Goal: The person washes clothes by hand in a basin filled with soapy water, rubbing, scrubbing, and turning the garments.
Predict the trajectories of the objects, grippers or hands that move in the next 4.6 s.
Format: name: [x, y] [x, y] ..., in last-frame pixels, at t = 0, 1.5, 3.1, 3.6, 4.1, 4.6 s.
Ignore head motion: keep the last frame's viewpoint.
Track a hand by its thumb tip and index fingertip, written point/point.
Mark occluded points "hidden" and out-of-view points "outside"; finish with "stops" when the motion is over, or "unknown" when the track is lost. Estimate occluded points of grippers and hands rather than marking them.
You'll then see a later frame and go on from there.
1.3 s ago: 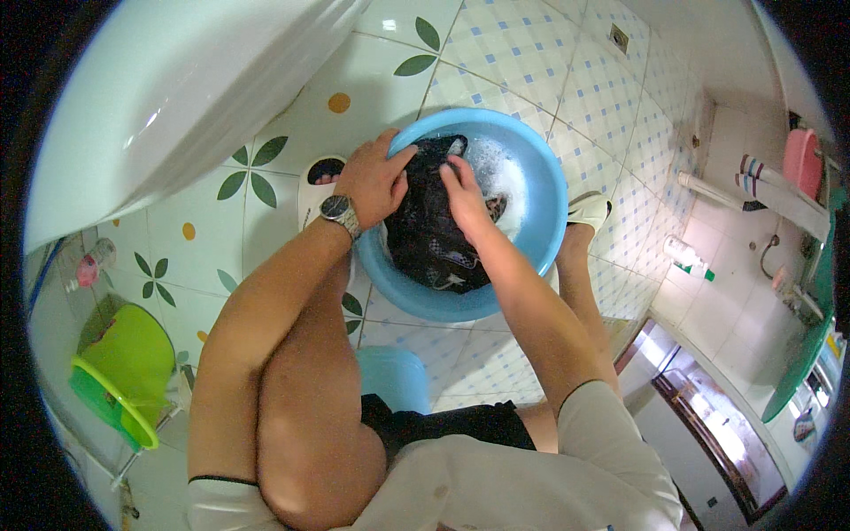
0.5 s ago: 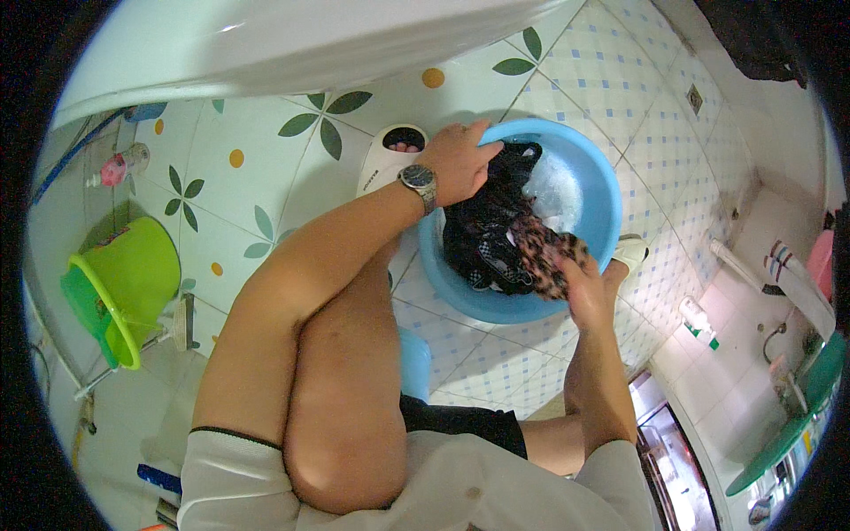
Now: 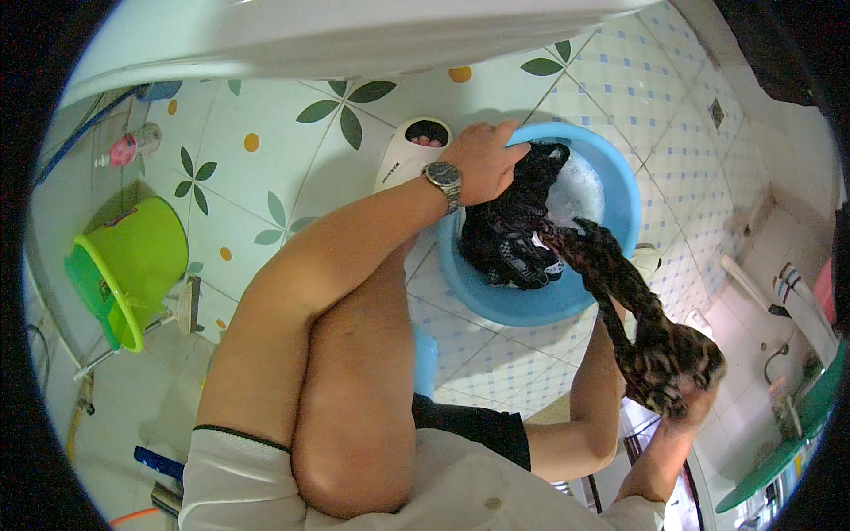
leopard-print garment: [644, 332] [538, 233] [533, 247] stops
right hand: [687, 374]/[691, 341] [532, 250]/[554, 223] [553, 187]/[548, 178] [554, 196]/[549, 177] [550, 197]/[553, 175] [549, 190]/[546, 169]

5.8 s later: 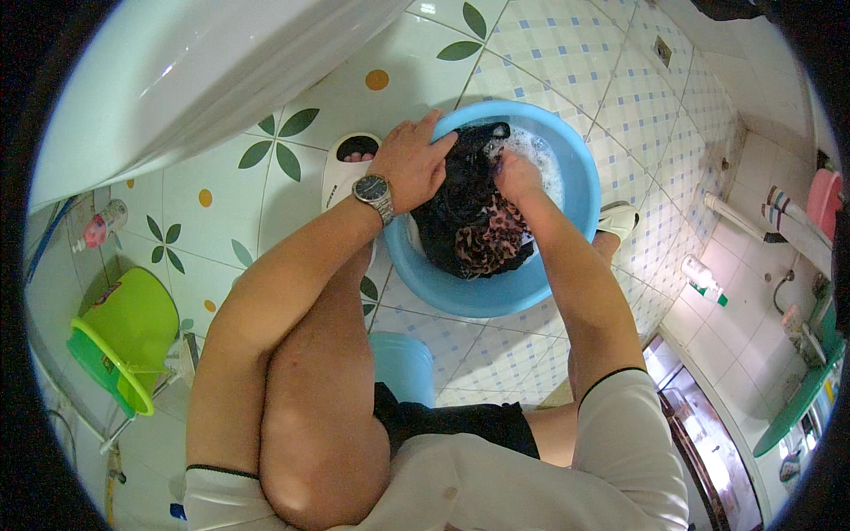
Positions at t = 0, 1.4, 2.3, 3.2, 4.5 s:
leopard-print garment: [491, 232] [497, 230] [505, 255] [518, 215] [510, 186]
right hand: [500, 172]/[503, 161] [504, 172]/[505, 159] [512, 258]/[514, 246] [532, 204]/[528, 182] [475, 223]/[486, 206]

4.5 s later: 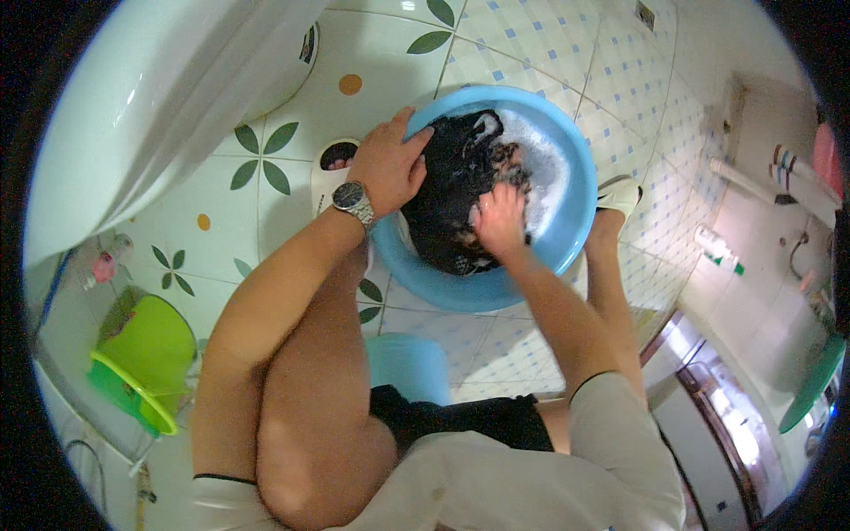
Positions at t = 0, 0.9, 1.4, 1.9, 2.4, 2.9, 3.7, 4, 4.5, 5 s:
leopard-print garment: [505, 173] [485, 146] [498, 130] [494, 135] [508, 149] [522, 164] [507, 187] [523, 154] [535, 166] [547, 179]
black garment: [445, 196] [442, 214] [451, 215] [458, 220] [491, 210] [457, 224] [440, 220] [465, 210] [479, 215] [477, 215]
right hand: [473, 214]/[483, 196] [438, 181]/[459, 159] [464, 162]/[472, 163] [461, 174]/[470, 155] [552, 237]/[560, 201] [461, 171]/[475, 149] [450, 209]/[458, 175] [465, 151]/[473, 132] [529, 216]/[537, 194] [483, 160]/[491, 146]

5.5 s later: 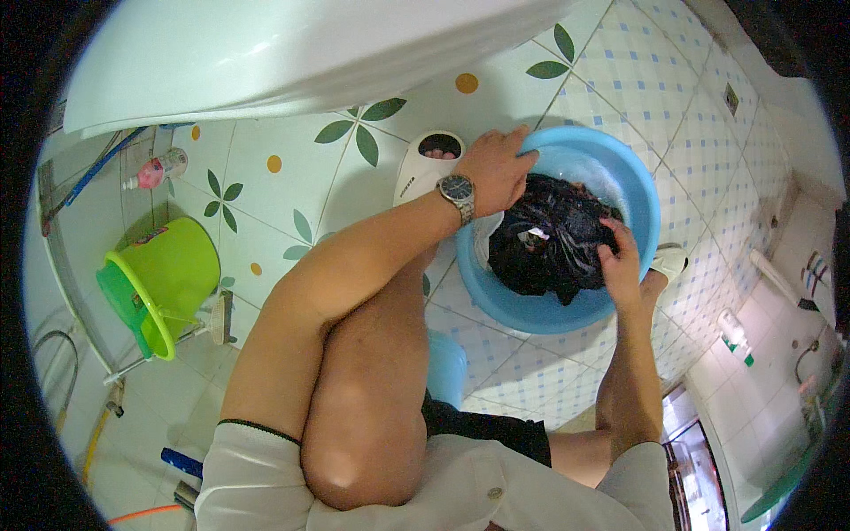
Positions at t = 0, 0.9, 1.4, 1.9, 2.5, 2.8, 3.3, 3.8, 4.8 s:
leopard-print garment: [600, 207] hidden hidden [512, 230] [512, 230] [512, 230] [517, 213] [534, 236] [539, 229]
black garment: [554, 239] [550, 262] [538, 245] [544, 236] [541, 230] [566, 251] [542, 244] [521, 255] [513, 249]
pale lilac garment: hidden [534, 219] [550, 169] [570, 182] [570, 182] [558, 248] [558, 254] [559, 261] hidden
right hand: [580, 246]/[592, 218] [591, 271]/[594, 240] [553, 200]/[559, 182] [585, 254]/[595, 228] [557, 199]/[553, 185] [589, 279]/[599, 241] [545, 206]/[550, 192] [579, 260]/[592, 233] [550, 276]/[563, 258]

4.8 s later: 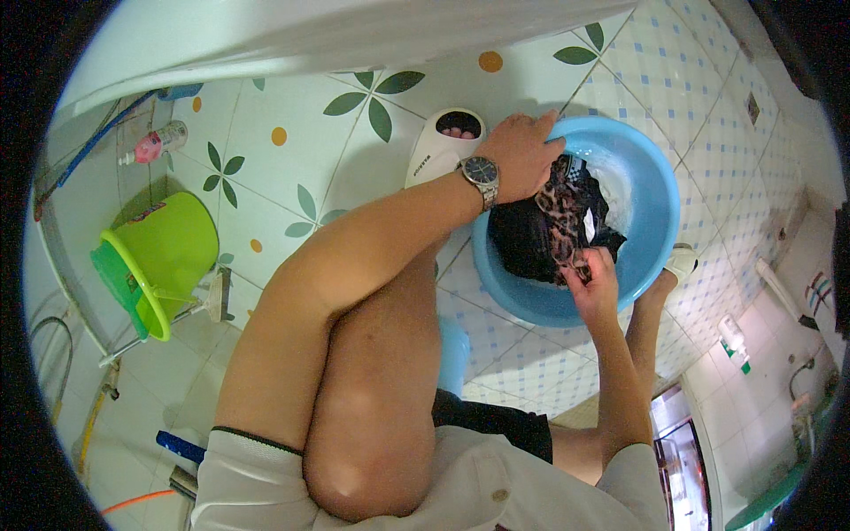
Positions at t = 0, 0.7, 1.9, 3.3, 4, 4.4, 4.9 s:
leopard-print garment: [562, 219] [570, 158] [560, 175] stops
right hand: [566, 267]/[579, 250] [554, 188]/[566, 175] [540, 219]/[559, 191] [555, 186]/[568, 179] stops

